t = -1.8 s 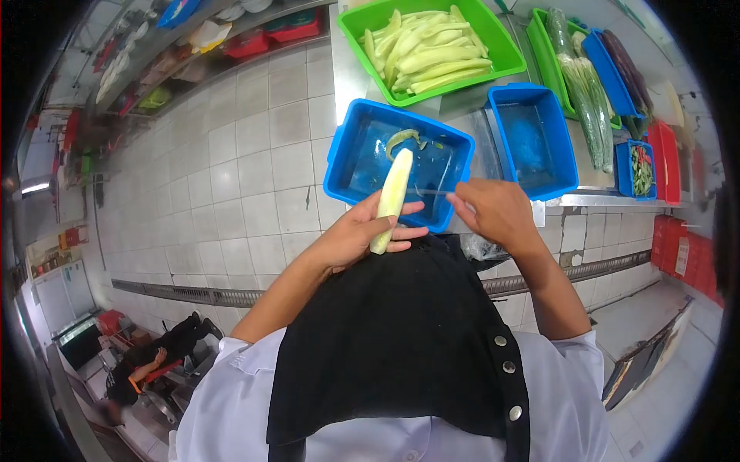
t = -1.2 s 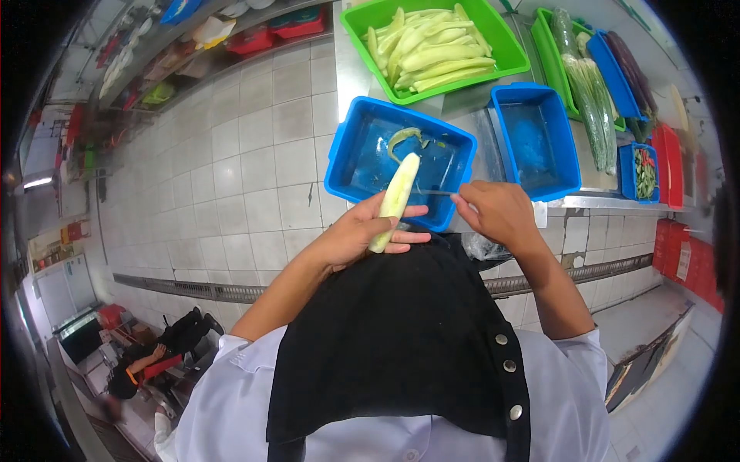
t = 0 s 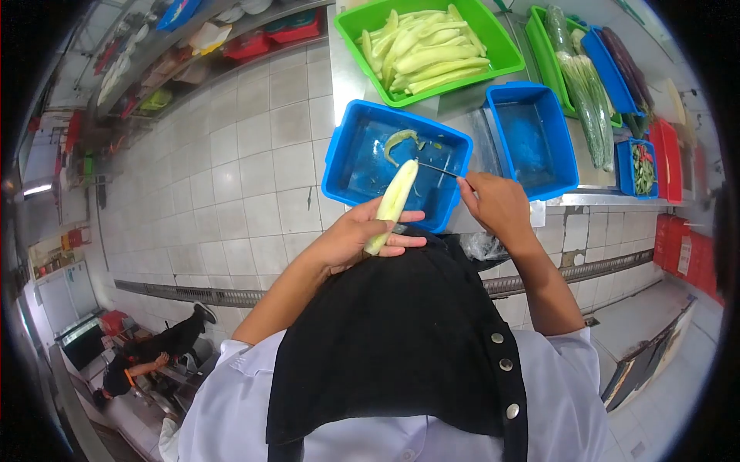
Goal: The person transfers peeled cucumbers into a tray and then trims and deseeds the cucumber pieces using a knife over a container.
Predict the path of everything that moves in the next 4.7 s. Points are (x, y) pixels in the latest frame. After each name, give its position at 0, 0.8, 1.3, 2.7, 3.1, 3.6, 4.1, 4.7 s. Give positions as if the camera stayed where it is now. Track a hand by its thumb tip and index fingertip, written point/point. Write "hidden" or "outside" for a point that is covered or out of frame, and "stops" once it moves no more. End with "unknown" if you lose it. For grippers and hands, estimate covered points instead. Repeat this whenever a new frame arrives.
short peeled cucumber piece: (392, 206) (392, 204) (389, 197) (394, 203) (394, 202) (394, 204) (404, 202) (365, 159)
small kitchen knife: (457, 177) (448, 187) (431, 202) (450, 187) (445, 197) (449, 197) (454, 162) (408, 172)
left hand: (394, 225)/(406, 192) (393, 220)/(406, 192) (394, 218)/(403, 185) (398, 223)/(409, 193) (397, 223)/(408, 194) (397, 222)/(408, 194) (391, 207)/(397, 213) (348, 119)/(371, 119)
right hand: (460, 186)/(472, 191) (452, 191)/(464, 196) (435, 206)/(447, 210) (451, 197)/(466, 204) (447, 199)/(464, 205) (448, 200)/(465, 206) (439, 176)/(435, 167) (406, 188)/(400, 169)

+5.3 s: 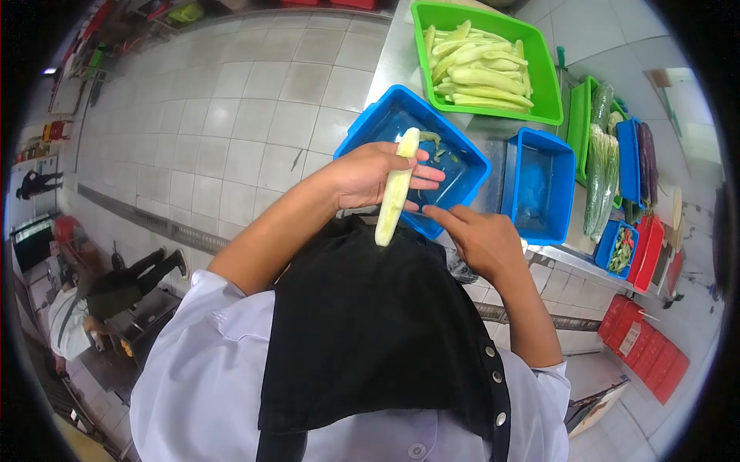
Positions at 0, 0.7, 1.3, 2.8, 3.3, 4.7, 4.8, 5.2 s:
short peeled cucumber piece: (397, 187) (412, 167) (422, 148) (421, 170) (420, 182) (425, 188) stops
small kitchen knife: (432, 214) (444, 212) (446, 206) (469, 171) (473, 171) (477, 189) (482, 179) (479, 184)
left hand: (417, 158)/(427, 159) (435, 140)/(446, 138) (445, 124)/(455, 122) (426, 110)/(455, 145) (440, 134)/(458, 157) (444, 141)/(461, 164) (448, 142)/(464, 165) (451, 141)/(466, 166)
right hand: (456, 229)/(432, 207) (456, 228)/(442, 208) (462, 215)/(449, 198) (472, 180)/(470, 166) (476, 179)/(479, 177) (481, 199)/(484, 194) stops

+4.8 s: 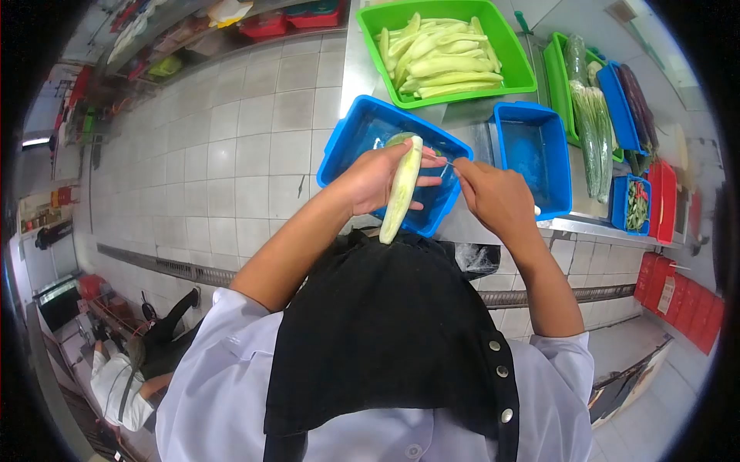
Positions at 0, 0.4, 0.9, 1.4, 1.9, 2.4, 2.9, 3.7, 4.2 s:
short peeled cucumber piece: (402, 189) (404, 191) (410, 195) (406, 200) (404, 202) (404, 203) (404, 204) (397, 206) (394, 205)
small kitchen knife: (456, 166) (454, 172) (456, 187) (462, 185) (458, 188) (458, 190) (459, 188) (448, 193) (445, 195)
left hand: (410, 139)/(435, 157) (412, 137)/(438, 158) (421, 203)/(432, 170) (417, 204)/(430, 177) (414, 207)/(431, 181) (415, 207)/(431, 183) (414, 209)/(432, 183) (408, 209)/(423, 185) (404, 208)/(418, 185)
right hand: (460, 181)/(462, 175) (461, 184)/(462, 179) (461, 196)/(463, 192) (464, 195)/(467, 192) (460, 197)/(464, 195) (461, 197)/(464, 194) (461, 195)/(467, 194) (449, 196)/(453, 195) (448, 200)/(453, 199)

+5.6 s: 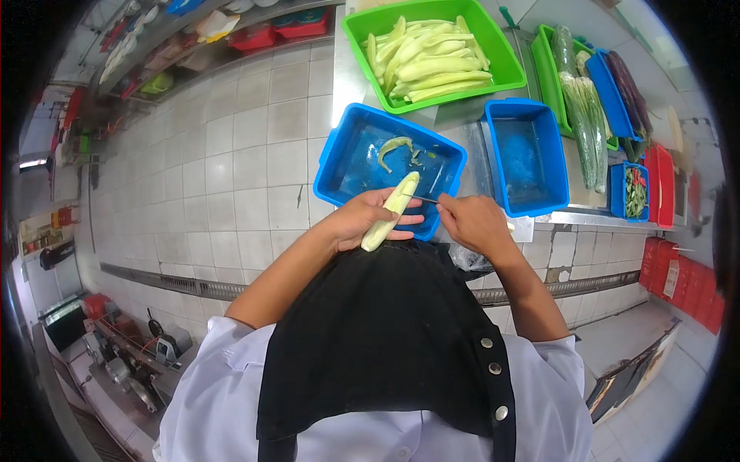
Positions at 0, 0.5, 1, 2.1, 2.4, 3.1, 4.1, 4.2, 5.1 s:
short peeled cucumber piece: (391, 211) (389, 211) (391, 208) (530, 158) (510, 159) stops
small kitchen knife: (441, 202) (444, 192) (455, 178) (562, 198) (570, 187) (551, 207) (440, 120) (448, 108) (431, 148)
long peeled cucumber half: hidden hidden hidden hidden hidden hidden (402, 186) (397, 179) (369, 214)
left hand: (400, 216)/(412, 190) (398, 215)/(412, 191) (403, 210)/(413, 187) (515, 116)/(515, 120) (470, 110)/(465, 120) (414, 71)/(407, 70) (400, 134)/(431, 142) (392, 125)/(421, 129) (371, 158)/(404, 164)
right hand: (444, 205)/(449, 205) (447, 196)/(453, 196) (450, 187)/(456, 187) (553, 183)/(546, 183) (561, 183)/(558, 183) (544, 212)/(540, 208) (415, 115)/(401, 112) (432, 107)/(427, 107) (433, 155)/(438, 154)

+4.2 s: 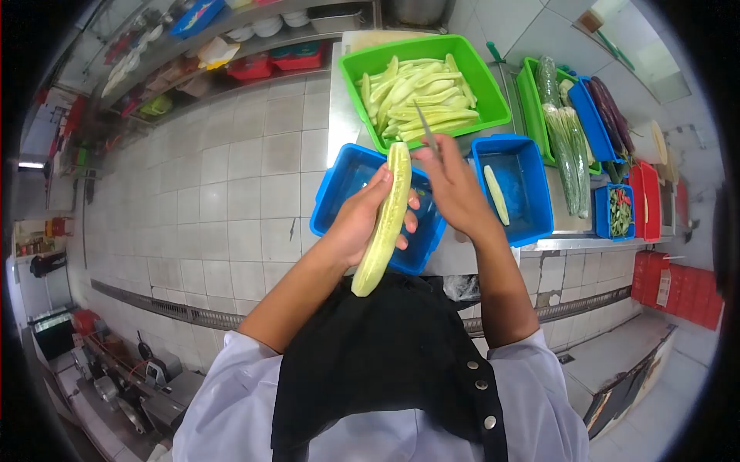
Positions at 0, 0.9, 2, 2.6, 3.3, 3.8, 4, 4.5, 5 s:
small kitchen knife: (437, 152) (421, 190) (426, 204) (425, 212) (417, 220) (411, 228) (411, 230) (407, 244) (397, 262)
long peeled cucumber half: (390, 219) (364, 251) (372, 252) (371, 249) (370, 245) (369, 243) stops
left hand: (386, 169)/(412, 172) (367, 200)/(396, 204) (378, 203)/(401, 204) unknown
right hand: (422, 152)/(418, 151) (423, 197)/(427, 196) (426, 209)/(430, 207) (424, 217)/(426, 216) (419, 228)/(420, 226) (414, 238)/(416, 233) (411, 242)/(413, 239) (404, 251)/(407, 247) (397, 265)/(401, 265)

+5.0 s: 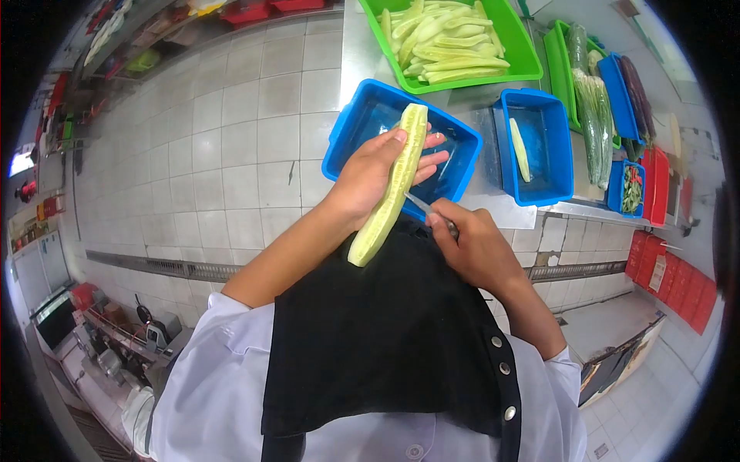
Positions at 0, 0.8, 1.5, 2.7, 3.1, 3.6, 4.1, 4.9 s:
small kitchen knife: (434, 214) (421, 211) (421, 217) (442, 208) (516, 174) (516, 121) (484, 132) (488, 145)
long peeled cucumber half: (397, 187) (394, 171) (391, 157) (379, 123) (424, 142) (423, 164) (422, 162) (425, 169)
right hand: (433, 218)/(437, 217) (423, 222)/(427, 222) (423, 224)/(427, 224) (432, 225)/(429, 218) (506, 156)/(490, 148) (516, 131)/(506, 123) (489, 153)/(485, 110) (490, 159)/(485, 126)

